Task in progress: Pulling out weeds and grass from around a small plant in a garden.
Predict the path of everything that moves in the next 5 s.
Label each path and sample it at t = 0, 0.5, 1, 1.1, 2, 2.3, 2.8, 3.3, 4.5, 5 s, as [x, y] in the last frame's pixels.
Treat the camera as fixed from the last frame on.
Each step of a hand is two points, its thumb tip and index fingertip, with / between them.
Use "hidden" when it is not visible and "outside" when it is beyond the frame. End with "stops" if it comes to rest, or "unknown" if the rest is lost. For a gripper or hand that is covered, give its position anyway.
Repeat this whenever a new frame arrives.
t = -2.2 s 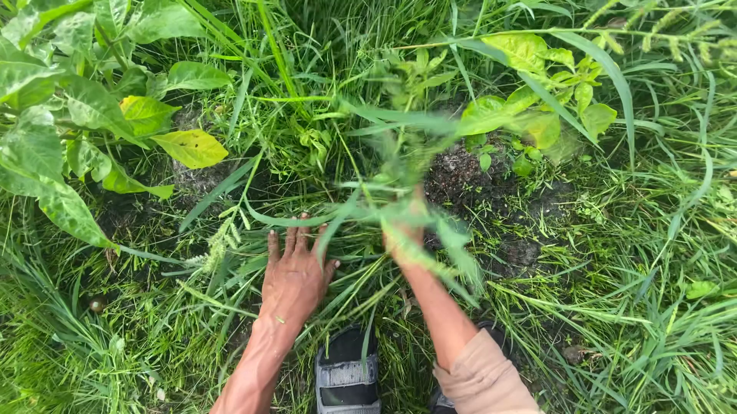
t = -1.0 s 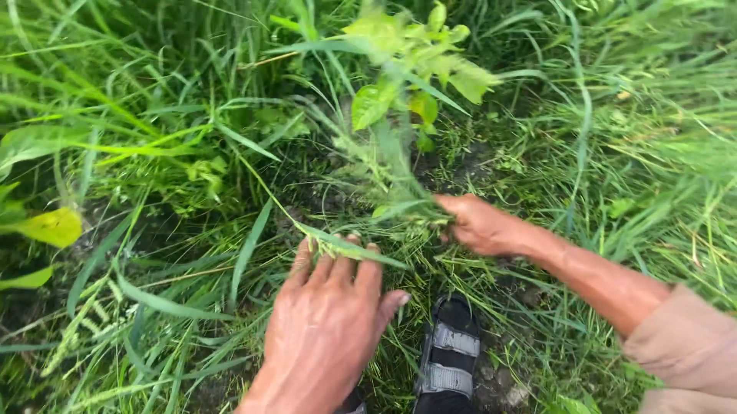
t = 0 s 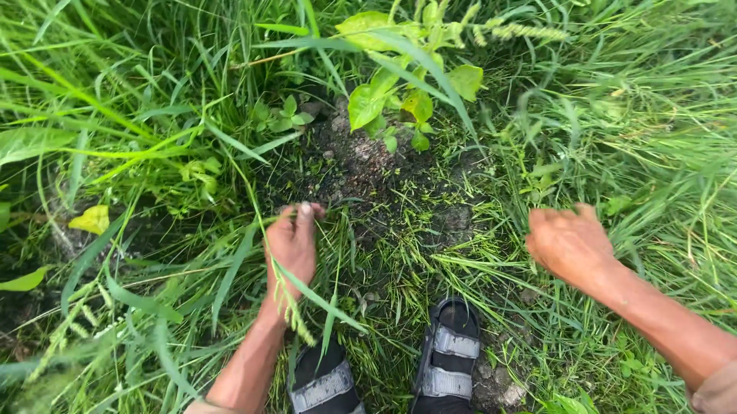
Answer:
bunch of leafy weeds and grass: [546, 175] [510, 176] stops
bundle of long grass blades: [207, 282] [216, 293] [203, 309] [203, 309] [300, 242] [241, 226] [246, 246] [241, 245] [238, 239] [238, 231]
left hand: [313, 211]/[324, 218] [233, 235]/[242, 230] [366, 352]/[351, 368] [354, 323]/[349, 338] [346, 237]/[348, 226] [310, 230]/[324, 244] [307, 255]/[322, 265] [335, 263]/[294, 259] [303, 273]/[319, 285] [334, 282]/[291, 239]
right hand: [534, 237]/[545, 231] [292, 235]/[294, 238] [306, 191]/[296, 181] [335, 190]/[325, 181] [398, 203]/[390, 189] [373, 209]/[367, 206] [360, 232]/[353, 215] [350, 222]/[344, 207] [350, 206]/[347, 207] [339, 207]/[336, 205]

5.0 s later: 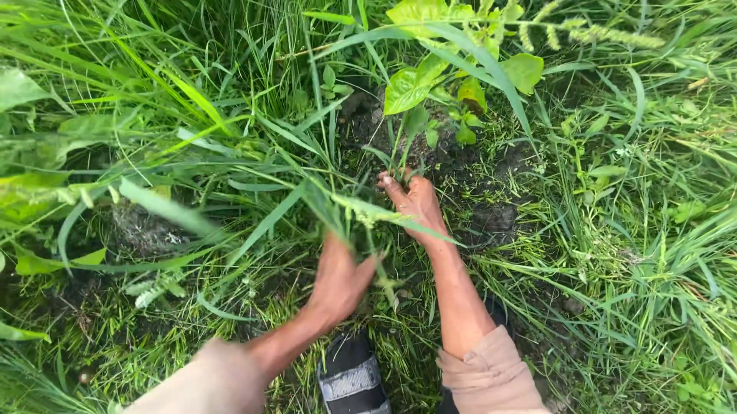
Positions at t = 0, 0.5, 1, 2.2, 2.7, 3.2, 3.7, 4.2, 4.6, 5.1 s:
bundle of long grass blades: [294, 190] [297, 178] [285, 202] [214, 244] [371, 177] [637, 227] [643, 229] hidden hidden hidden
tuft of thin green grass: hidden hidden hidden hidden hidden [247, 186] [247, 186] [234, 262] [243, 223] [257, 257]
left hand: [375, 253]/[338, 206] [347, 204]/[345, 198] [341, 236]/[338, 229] [248, 290]/[255, 303] [429, 297]/[401, 229] [366, 264]/[342, 261] [350, 235]/[354, 225] [285, 285]/[258, 271] [273, 237]/[278, 227] [289, 286]/[299, 284]
right hand: [385, 179]/[382, 177] [406, 184]/[399, 181] [402, 183]/[397, 179] [374, 214]/[375, 200] [396, 212]/[391, 209] [646, 236]/[678, 254] [408, 207]/[410, 173] [333, 220]/[335, 196] [317, 249]/[317, 229] [343, 241]/[336, 226]

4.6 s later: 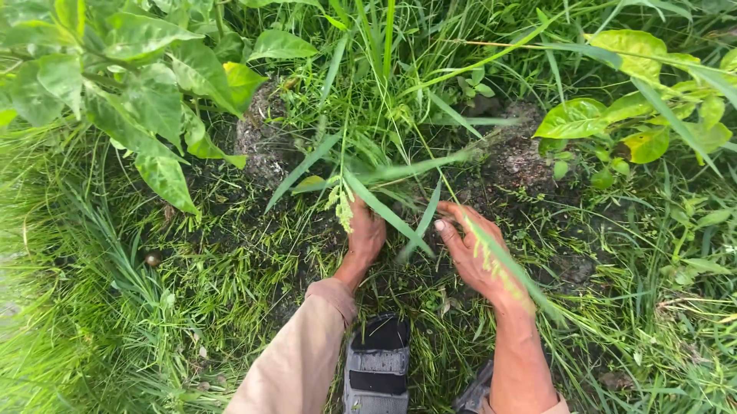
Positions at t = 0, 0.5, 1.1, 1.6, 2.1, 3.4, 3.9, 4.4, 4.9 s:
tuft of thin green grass: [363, 173] [364, 209] [364, 138] [367, 131] [382, 115] [417, 192] outside [97, 241] [88, 214]
left hand: [369, 196]/[376, 189] [364, 247]/[370, 249] [373, 168]/[356, 168] [391, 170]/[362, 163] [389, 156]/[365, 133] [393, 241]/[391, 224] [73, 324]/outside [119, 281]/[90, 286] [140, 259]/[102, 231]
right hand: [435, 224]/[437, 205] [454, 227]/[451, 210] [449, 227]/[446, 210] [442, 222]/[442, 202] [460, 198]/[458, 179] [466, 203]/[465, 183] [349, 216]/[346, 190] [397, 196]/[397, 172] [411, 190]/[409, 167]

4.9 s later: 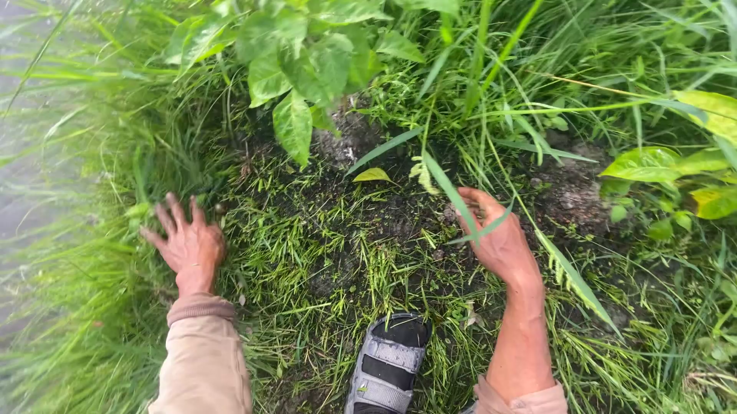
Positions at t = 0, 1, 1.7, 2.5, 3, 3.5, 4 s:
handful of tall grass stalks: [472, 92] [472, 92] [478, 50] [498, 5] [443, 80] [474, 95] [495, 66]
left hand: [201, 227]/[180, 195] [399, 168]/[375, 128] [421, 128]/[430, 113] [389, 111]/[398, 99] [413, 114]/[410, 107] [418, 168]/[414, 150] [439, 130]/[442, 124]
right hand: [460, 213]/[462, 192] [512, 177]/[508, 165] [489, 188]/[490, 178] [480, 187]/[481, 179] [499, 201]/[499, 188] [501, 196]/[505, 187] [501, 201]/[508, 188]

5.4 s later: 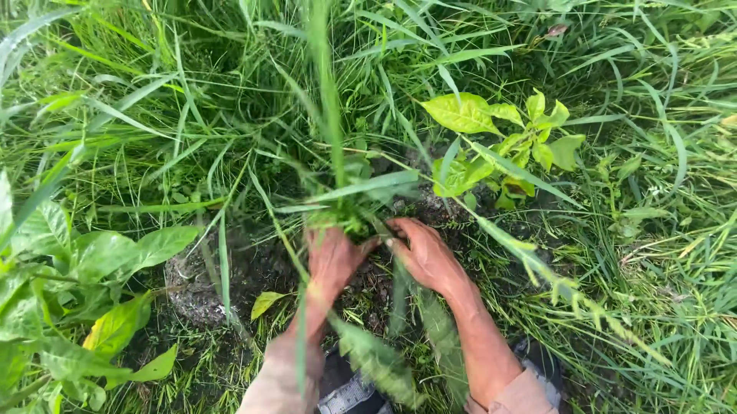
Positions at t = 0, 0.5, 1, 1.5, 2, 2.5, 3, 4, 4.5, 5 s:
handful of tall grass stalks: [336, 195] [313, 203] [328, 106] [310, 169] [392, 203] [346, 209] outside hidden hidden hidden
left hand: [371, 236]/[345, 205] [347, 211]/[334, 191] [350, 140]/[330, 123] [345, 189]/[324, 197] [396, 220]/[384, 206] [347, 255]/[348, 232] outside [265, 220]/[226, 206] [288, 186]/[291, 204] [246, 238]/[245, 225]
right hand: [390, 240]/[390, 221] [413, 245]/[411, 234] [412, 249]/[412, 232] [409, 255]/[409, 236] [421, 248]/[419, 230] [409, 249]/[407, 232] [248, 322]/[239, 323] [345, 181]/[351, 135] [367, 225]/[363, 207] [295, 250]/[284, 237]

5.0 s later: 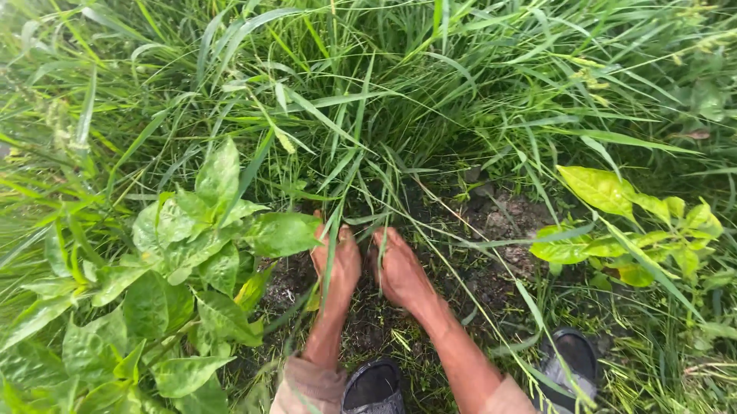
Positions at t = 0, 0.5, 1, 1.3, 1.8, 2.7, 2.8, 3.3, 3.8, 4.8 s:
clump of long green grass: [276, 155] [276, 155] [236, 129] [259, 171] [278, 125] [314, 105] [312, 103] [328, 100] [377, 143] [412, 165]
left hand: [326, 229]/[325, 217] [285, 199]/[278, 194] [267, 174]/[249, 173] [265, 180]/[248, 181] [309, 157]/[282, 144] [308, 122]/[310, 120] [307, 123]/[315, 125] [305, 117]/[313, 117] [371, 189]/[363, 177] [406, 203]/[393, 186]
right hand: [378, 258]/[370, 242] [397, 167]/[421, 122] [433, 201]/[434, 171] [435, 215]/[437, 183] [421, 220]/[426, 193] [434, 231]/[435, 210] [435, 234]/[436, 212] [433, 235]/[433, 215] [431, 232]/[431, 212] [446, 227]/[445, 213]

